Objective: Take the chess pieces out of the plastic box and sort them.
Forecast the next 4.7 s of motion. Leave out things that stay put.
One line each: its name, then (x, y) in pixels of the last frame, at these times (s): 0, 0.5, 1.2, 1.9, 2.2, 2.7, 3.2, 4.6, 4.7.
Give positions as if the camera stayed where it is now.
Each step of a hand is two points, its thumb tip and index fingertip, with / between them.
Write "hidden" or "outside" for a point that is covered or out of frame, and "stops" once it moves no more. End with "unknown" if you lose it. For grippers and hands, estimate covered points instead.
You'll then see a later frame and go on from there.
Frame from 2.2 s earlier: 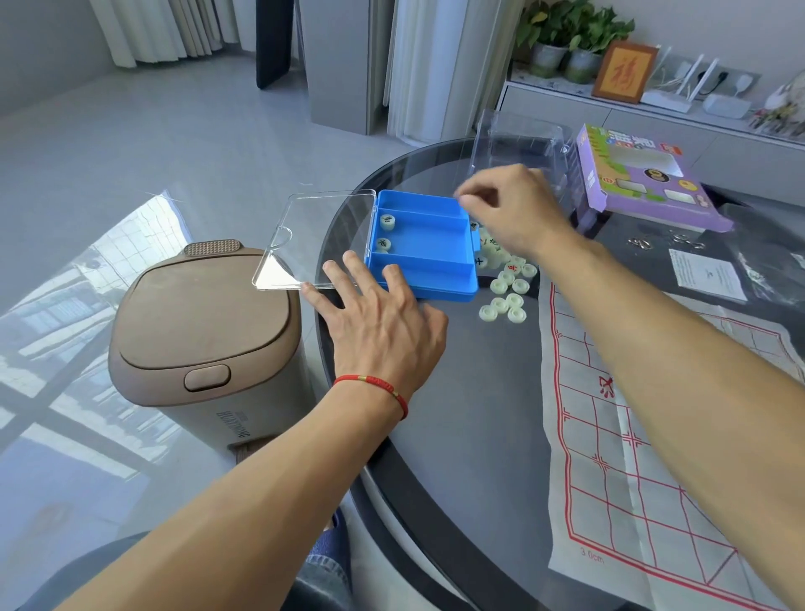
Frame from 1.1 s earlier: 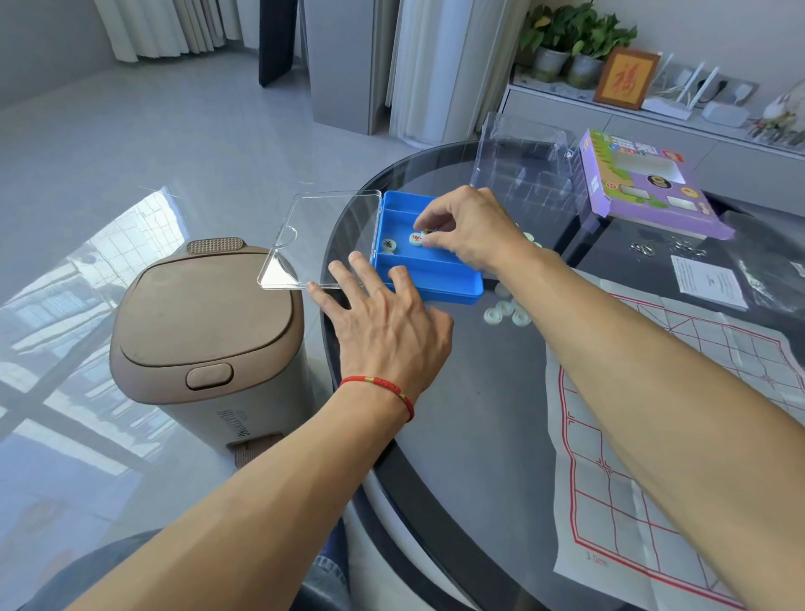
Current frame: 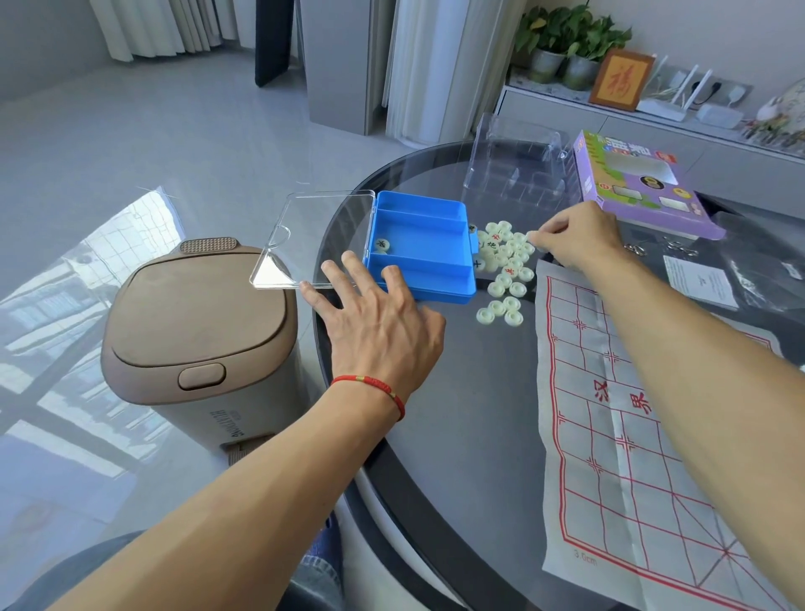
blue plastic box with clear lid: (421, 246) (421, 246) (421, 246) (421, 246) (411, 243) (400, 246) (397, 249) (413, 265) (424, 263)
pale round chess piece: (382, 244) (382, 244) (405, 252) (403, 250) (480, 210) hidden hidden hidden hidden
left hand: (422, 302)/(385, 277) (420, 305)/(383, 282) (418, 304)/(383, 284) (418, 305)/(383, 283) (416, 305)/(377, 284) (412, 308)/(372, 303) (408, 309)/(371, 312) (309, 256)/(353, 121) (370, 282)/(427, 186)
right hand: (533, 236)/(538, 243) (405, 246)/(396, 241) (416, 246)/(411, 243) (409, 253)/(401, 246) (476, 215)/(484, 212) (463, 274)/(470, 272) (481, 252)/(468, 252) (461, 294)/(482, 219) (471, 293)/(486, 234)

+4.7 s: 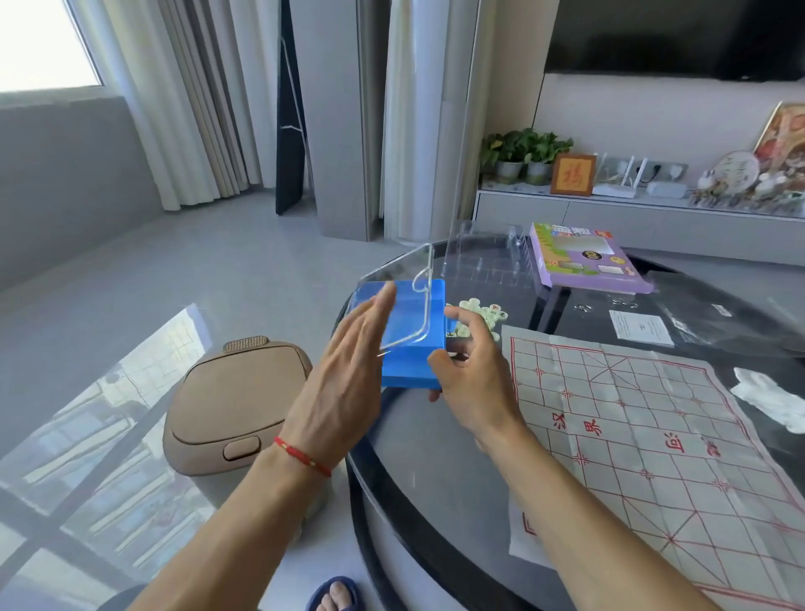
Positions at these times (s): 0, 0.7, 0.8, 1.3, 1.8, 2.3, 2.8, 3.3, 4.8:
blue plastic box with clear lid: (400, 333) (376, 317) (366, 313) (391, 276) (408, 268) stops
round chess piece with red character: (485, 371) (485, 371) (485, 371) (485, 371) (485, 371) (475, 389) (464, 409) (477, 482) (480, 481)
round chess piece with dark character: (462, 371) (462, 371) (462, 371) (462, 371) (462, 371) (462, 371) (462, 371) (465, 420) (408, 384)
round chess piece with dark character: hidden hidden hidden (471, 364) (471, 364) (471, 364) (471, 364) (471, 364) (398, 409)
left hand: (365, 349)/(390, 285) (353, 334)/(329, 322) (351, 327)/(329, 320) (384, 285)/(368, 285) (383, 270)/(364, 280) (412, 387)/(422, 363) (460, 440)/(463, 442) (476, 458)/(479, 454) (394, 399)/(399, 400)
right hand: (438, 351)/(442, 309) (420, 328)/(435, 290) (422, 317)/(435, 288) (542, 342)/(529, 330) (504, 383)/(492, 370) (468, 423)/(473, 416) (466, 410)/(464, 404) (463, 417)/(466, 414) (467, 385)/(471, 375)

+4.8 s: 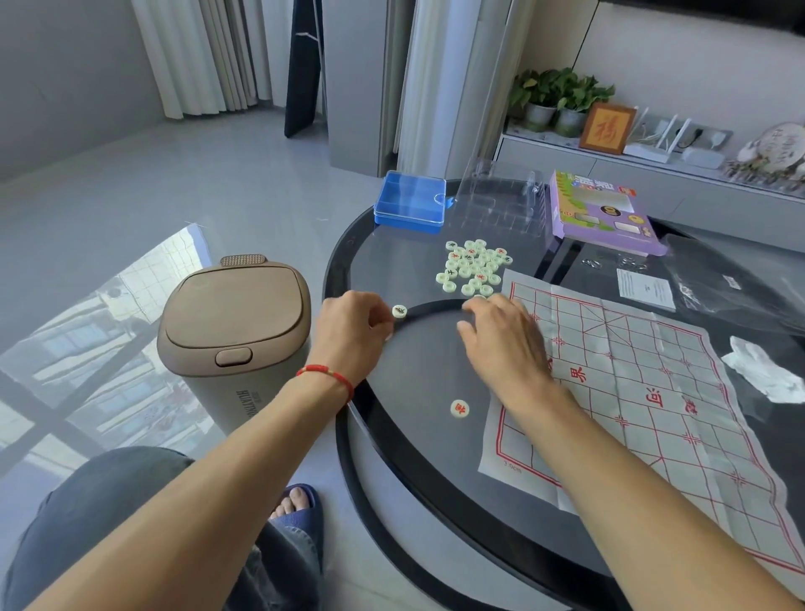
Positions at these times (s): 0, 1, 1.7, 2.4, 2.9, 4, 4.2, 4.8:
round chess piece with dark character: (389, 334) (387, 299) stops
round chess piece with red character: hidden (419, 336) (435, 405) stops
round chess piece with red character: hidden hidden hidden (390, 327) (423, 378) (436, 388) stops
round chess piece with dark character: hidden hidden hidden hidden hidden (447, 308) (441, 327) (417, 323)
left hand: (386, 324)/(391, 326) (412, 332)/(419, 330) (429, 382)/(438, 386) (387, 320)/(390, 322) (414, 369)/(421, 371) (386, 305)/(383, 307) (382, 297)/(385, 303) (374, 330)/(382, 341)
right hand: (461, 320)/(466, 312) (430, 326)/(431, 327) (450, 336)/(459, 338) (482, 300)/(489, 288) (456, 327)/(465, 327) (446, 308)/(450, 303) (448, 321)/(448, 315) (461, 301)/(456, 286)

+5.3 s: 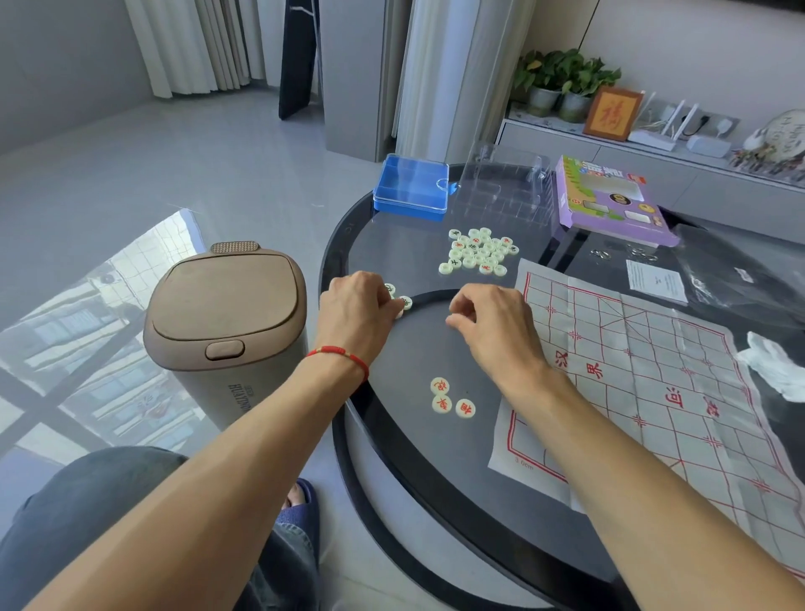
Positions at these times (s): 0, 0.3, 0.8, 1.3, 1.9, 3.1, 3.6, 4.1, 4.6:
round chess piece with dark character: hidden (427, 318) (376, 320) hidden hidden (374, 301) stops
round chess piece with dark character: (445, 267) (445, 267) (442, 264) (439, 322) hidden (412, 298) stops
round chess piece with red character: hidden hidden hidden hidden hidden hidden (433, 322) (412, 383) hidden
round chess piece with dark character: hidden hidden hidden hidden hidden hidden (499, 270) (499, 270) (463, 328)
left hand: (398, 293)/(384, 303) (427, 318)/(422, 329) (365, 313)/(372, 316) (378, 293)/(384, 298) (377, 319)/(384, 319) (362, 308)/(368, 311) (419, 313)/(416, 324) (400, 367)/(406, 375) (424, 370)/(429, 377)
right hand: (452, 312)/(455, 309) (431, 314)/(429, 312) (437, 281)/(443, 259) (448, 305)/(443, 305) (452, 281)/(457, 256) (485, 279)/(488, 275) (434, 323)/(437, 307) (498, 288)/(511, 273) (459, 329)/(467, 322)

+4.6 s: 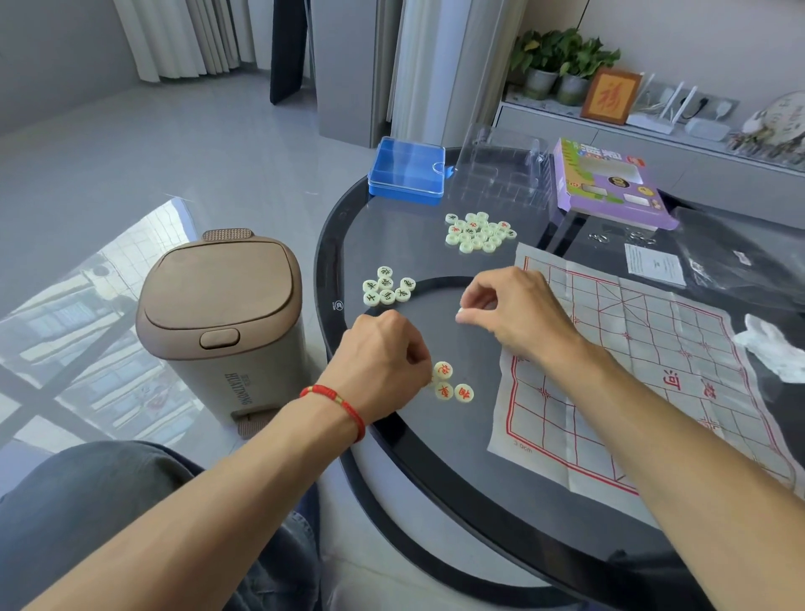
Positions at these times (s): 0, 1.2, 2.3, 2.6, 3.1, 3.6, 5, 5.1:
round chess piece with dark character: (460, 312) hidden hidden (406, 293) stops
round chess piece with dark character: hidden hidden (465, 246) (463, 246) (457, 298) hidden hidden hidden
left hand: (421, 355)/(426, 362) (397, 299)/(394, 302) (409, 321)/(410, 319) (393, 307)/(395, 307) (395, 289)/(389, 291) (383, 318)/(392, 320) (410, 338)/(422, 342) (413, 339)/(423, 342)
right hand: (457, 314)/(464, 307) (488, 263)/(491, 253) (461, 289)/(462, 282) (466, 258)/(467, 244) (462, 287)/(461, 285) (472, 275)/(474, 260) (457, 265)/(461, 233) (453, 256)/(453, 228)

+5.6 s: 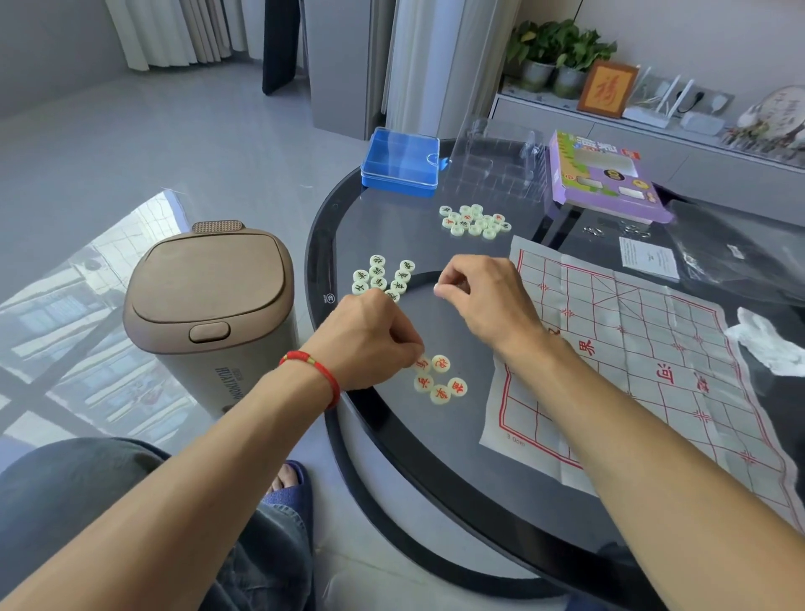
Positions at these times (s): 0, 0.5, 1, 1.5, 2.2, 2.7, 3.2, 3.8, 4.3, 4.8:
round chess piece with dark character: (438, 289) (410, 298) (380, 307) (381, 300) (382, 296) (382, 296) hidden hidden hidden hidden
round chess piece with dark character: hidden hidden hidden (441, 300) (401, 299) (372, 299) hidden hidden hidden hidden
round chess piece with red character: hidden hidden hidden hidden hidden (463, 269) (425, 317) (425, 343) (430, 359) (430, 359)
pale round chess piece: hidden hidden hidden hidden hidden hidden (472, 231) (468, 229) (443, 295) (419, 317)
left hand: (410, 340)/(420, 343) (396, 314)/(397, 320) (376, 301)/(367, 305) (380, 285)/(372, 292) (363, 303)/(369, 303) (370, 290)/(360, 291) (428, 307)/(422, 310) (416, 329)/(424, 329) (423, 338)/(431, 345) (421, 315)/(413, 312)
right hand: (441, 283)/(444, 286) (418, 295)/(423, 297) (458, 245)/(458, 238) (449, 284)/(446, 285) (479, 254)/(483, 238) (463, 267)/(473, 271) (426, 306)/(426, 301) (465, 245)/(476, 221) (443, 289)/(455, 290) (420, 317)/(420, 305)

